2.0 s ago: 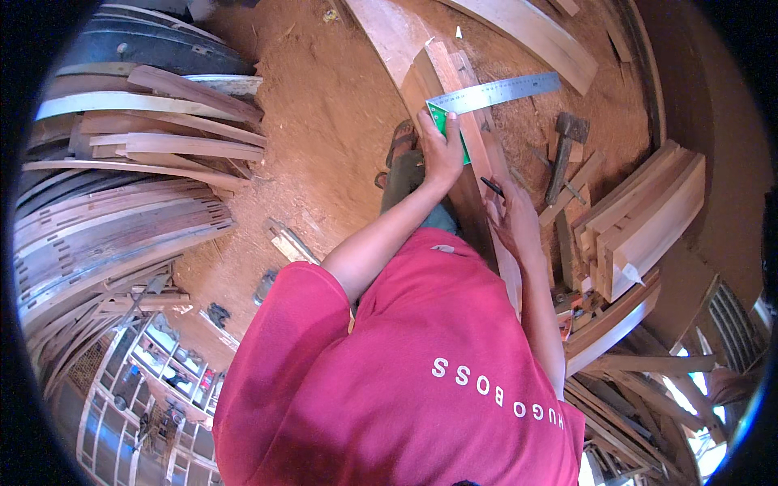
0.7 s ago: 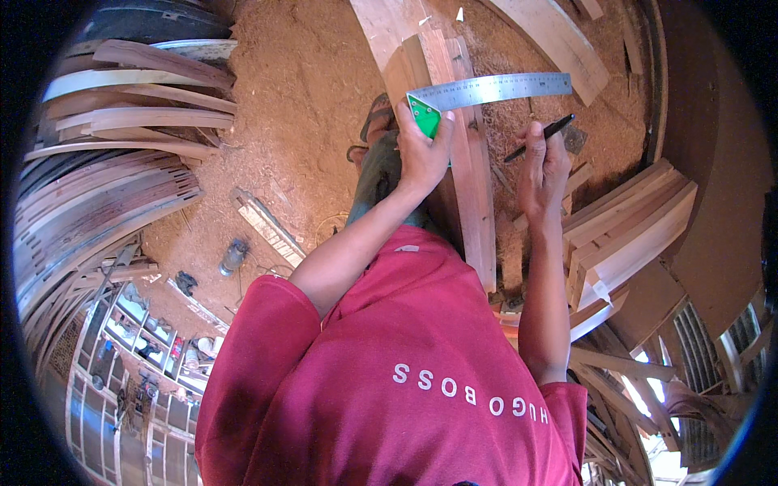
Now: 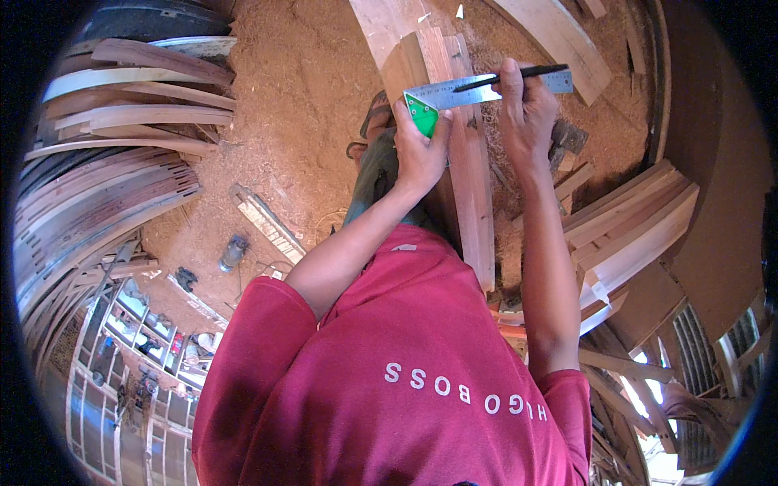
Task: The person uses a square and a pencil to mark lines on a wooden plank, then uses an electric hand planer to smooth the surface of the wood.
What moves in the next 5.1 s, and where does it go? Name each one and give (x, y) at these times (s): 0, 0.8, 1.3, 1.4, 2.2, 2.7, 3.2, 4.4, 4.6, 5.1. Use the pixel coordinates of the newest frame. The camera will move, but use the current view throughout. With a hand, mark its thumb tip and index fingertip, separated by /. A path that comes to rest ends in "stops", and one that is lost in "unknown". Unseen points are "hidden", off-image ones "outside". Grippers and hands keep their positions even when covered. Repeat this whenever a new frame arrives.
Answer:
steel try square with green handle: (468, 91) (469, 90) (467, 91) (471, 90) (550, 237) (541, 290) (519, 354) (363, 304) (370, 296) (359, 277)
black marking pen: (511, 78) (509, 63) (543, 67) (573, 90) (527, 273) (503, 319) (494, 362) hidden hidden hidden
reddish wooden plank: (447, 152) (447, 152) (447, 152) (447, 152) (429, 158) (438, 176) (478, 207) outside outside outside
left hand: (449, 111)/(420, 101) (447, 114)/(418, 99) (448, 111)/(421, 101) (451, 116)/(424, 103) (468, 238)/(492, 216) (441, 223)/(463, 212) (402, 176)/(416, 139) outside outside outside
right hand: (503, 64)/(495, 72) (491, 52)/(497, 59) (535, 55)/(532, 62) (561, 76)/(550, 83) (502, 281)/(518, 255) (484, 319)/(505, 306) (482, 355)/(505, 347) (349, 271)/(348, 275) (356, 268)/(353, 273) (340, 256)/(341, 259)

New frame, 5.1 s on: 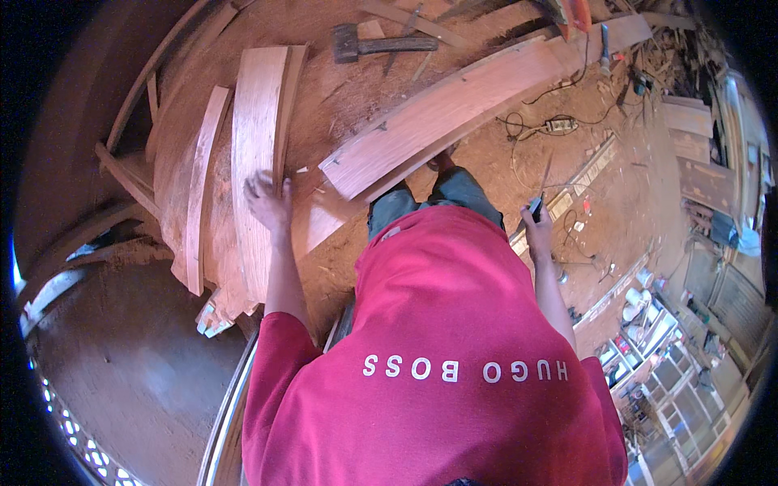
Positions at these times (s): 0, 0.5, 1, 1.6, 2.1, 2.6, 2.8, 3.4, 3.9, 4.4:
steel try square with green handle: (542, 188) (544, 230) (567, 225) (580, 179) (575, 204) (575, 203) (573, 219) (565, 208) (569, 169) (600, 150)
wooden plank with pale patch and pen marks: (425, 117) (423, 112) (413, 115) (409, 116) (410, 122) (415, 131) (414, 131) (427, 141) (437, 136) (440, 122)
left hand: (289, 181)/(258, 171) (419, 125)/(395, 96) (438, 129)/(420, 113) (464, 134)/(461, 106) (455, 141)/(461, 116) (532, 120)/(537, 91) (530, 116)/(539, 91) (494, 140)/(484, 107) (399, 217)/(366, 200) (414, 190)/(391, 177)
right hand: (522, 208)/(527, 204) (527, 232)/(533, 233) (557, 230)/(562, 228) (568, 200)/(571, 195) (565, 224)/(569, 223) (566, 231)/(571, 222) (562, 244)/(566, 238) (563, 231)/(564, 222) (573, 198)/(574, 190) (585, 167)/(591, 161)

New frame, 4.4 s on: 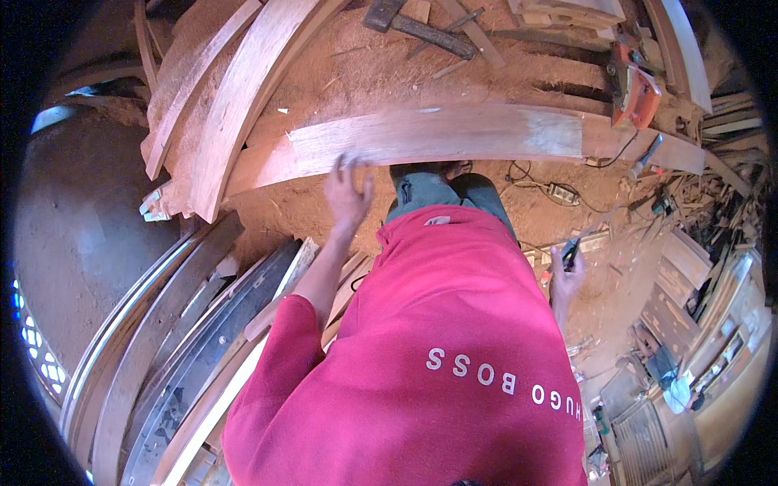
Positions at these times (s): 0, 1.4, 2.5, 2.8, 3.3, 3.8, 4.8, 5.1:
steel try square with green handle: (576, 243) (445, 200) (326, 177) (335, 171) (341, 168) (343, 168) (296, 185) (291, 198)
orange electric hand planer: (635, 89) (633, 92) (588, 167) (596, 165) (552, 160) (476, 164) (402, 172) (348, 178)
left hand: (373, 179)/(357, 155) (479, 172)/(471, 182) (357, 172)/(337, 190) (364, 158)/(337, 172) (366, 158)/(337, 171) (369, 158)/(337, 172) (300, 175)/(299, 172) (307, 186)/(304, 185)
right hand: (551, 250)/(561, 247) (632, 94)/(634, 88) (609, 181)/(603, 179) (621, 181)/(614, 177) (576, 174)/(570, 167) (495, 173)/(498, 164) (441, 168)/(450, 163) (375, 171)/(386, 165)

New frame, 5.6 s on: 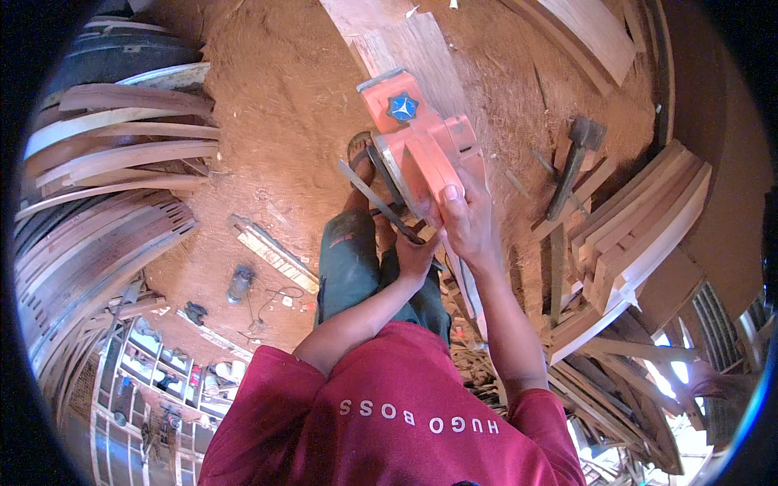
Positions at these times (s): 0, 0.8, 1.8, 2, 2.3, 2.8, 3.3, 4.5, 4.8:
steel try square with green handle: (387, 211) (396, 210) (376, 198) (387, 202) (388, 204) (375, 147) (455, 222) (496, 157) (445, 77)
wooden plank with pale patch and pen marks: (444, 134) (444, 134) (444, 134) (444, 134) (444, 134) (444, 134) (412, 152) (444, 198) (423, 171)
orange electric hand planer: (422, 143) (362, 49) (420, 146) (408, 120) (373, 51) (564, 310) (508, 410) (508, 394) (509, 364)
left hand: (442, 229)/(422, 212) (443, 231)/(421, 235) (425, 229)/(406, 207) (440, 231)/(425, 208) (432, 229)/(412, 220) (370, 189)/(358, 164) (422, 206)/(464, 201) (455, 178)/(469, 145) (416, 130)/(404, 91)
right hand: (443, 183)/(433, 180) (367, 19)/(380, 49) (443, 195)/(436, 195) (427, 158)/(424, 166) (378, 21)/(392, 37) (572, 362)/(567, 342) (503, 434)/(497, 428) (504, 412)/(491, 406) (512, 380)/(496, 369)

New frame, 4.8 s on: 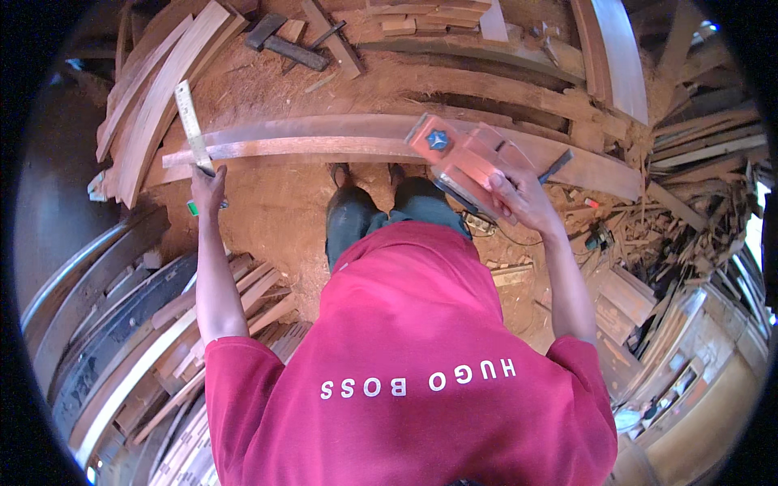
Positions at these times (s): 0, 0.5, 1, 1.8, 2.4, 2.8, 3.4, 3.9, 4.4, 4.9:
steel try square with green handle: (198, 146) (213, 150) (214, 149) (215, 146) (172, 191) (174, 183) (173, 186) (175, 180) (304, 131) (328, 112)
wooden plank with pale patch and pen marks: (316, 149) (322, 149) (319, 147) (287, 141) (249, 149) (249, 149) (249, 149) (249, 149) (287, 141) (325, 140)
orange electric hand planer: (474, 168) (481, 165) (431, 151) (283, 145) (253, 150) (204, 158) (141, 171) (247, 134) (482, 270) (487, 293)
left hand: (223, 166)/(205, 165) (229, 170)/(210, 167) (232, 172)/(212, 164) (231, 174)/(214, 167) (185, 181)/(185, 181) (187, 177)/(188, 177) (186, 177)/(188, 173) (197, 180)/(185, 180) (281, 153)/(284, 134) (308, 130)/(308, 109)
right hand: (491, 178)/(490, 189) (512, 171)/(514, 181) (454, 155)/(463, 163) (281, 148)/(290, 141) (259, 154)/(286, 157) (203, 158)/(229, 157) (123, 174)/(132, 164) (243, 136)/(267, 121) (514, 297)/(506, 302) (505, 318)/(498, 319)

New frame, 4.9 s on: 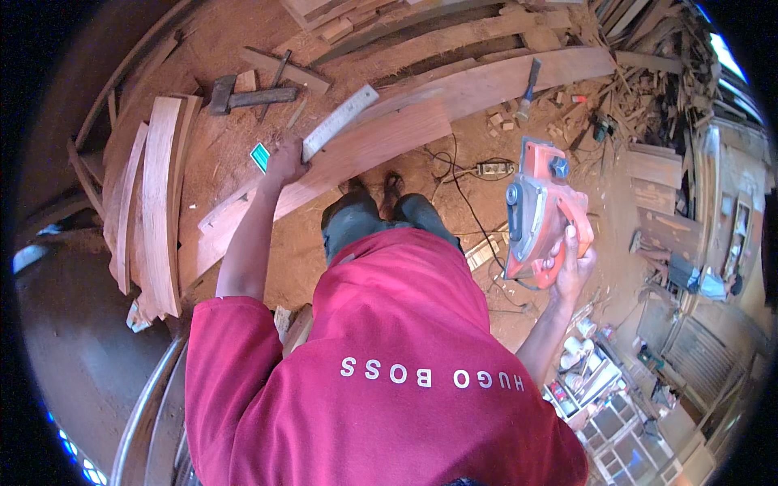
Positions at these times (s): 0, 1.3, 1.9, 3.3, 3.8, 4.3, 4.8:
steel try square with green handle: (319, 137) (380, 120) (339, 175) (244, 222) (247, 222) (291, 223) (315, 264)
wooden plank with pale patch and pen marks: (328, 164) (325, 172) (324, 183) (315, 178) (321, 170) (341, 157) (341, 157)
orange electric hand planer: (543, 215) (548, 140) (532, 122) (524, 156) (557, 166) (497, 64) (474, 35)
left hand: (309, 162)/(299, 145) (369, 143)/(354, 133) (321, 190)/(311, 179) (236, 240)/(225, 233) (264, 240)/(243, 236) (312, 246)/(297, 247) (348, 274)/(335, 271)
right hand: (570, 228)/(564, 233) (568, 158)/(570, 164) (560, 130)/(566, 138) (561, 154)/(559, 161) (578, 160)/(577, 173) (501, 56)/(502, 63) (473, 37)/(478, 37)

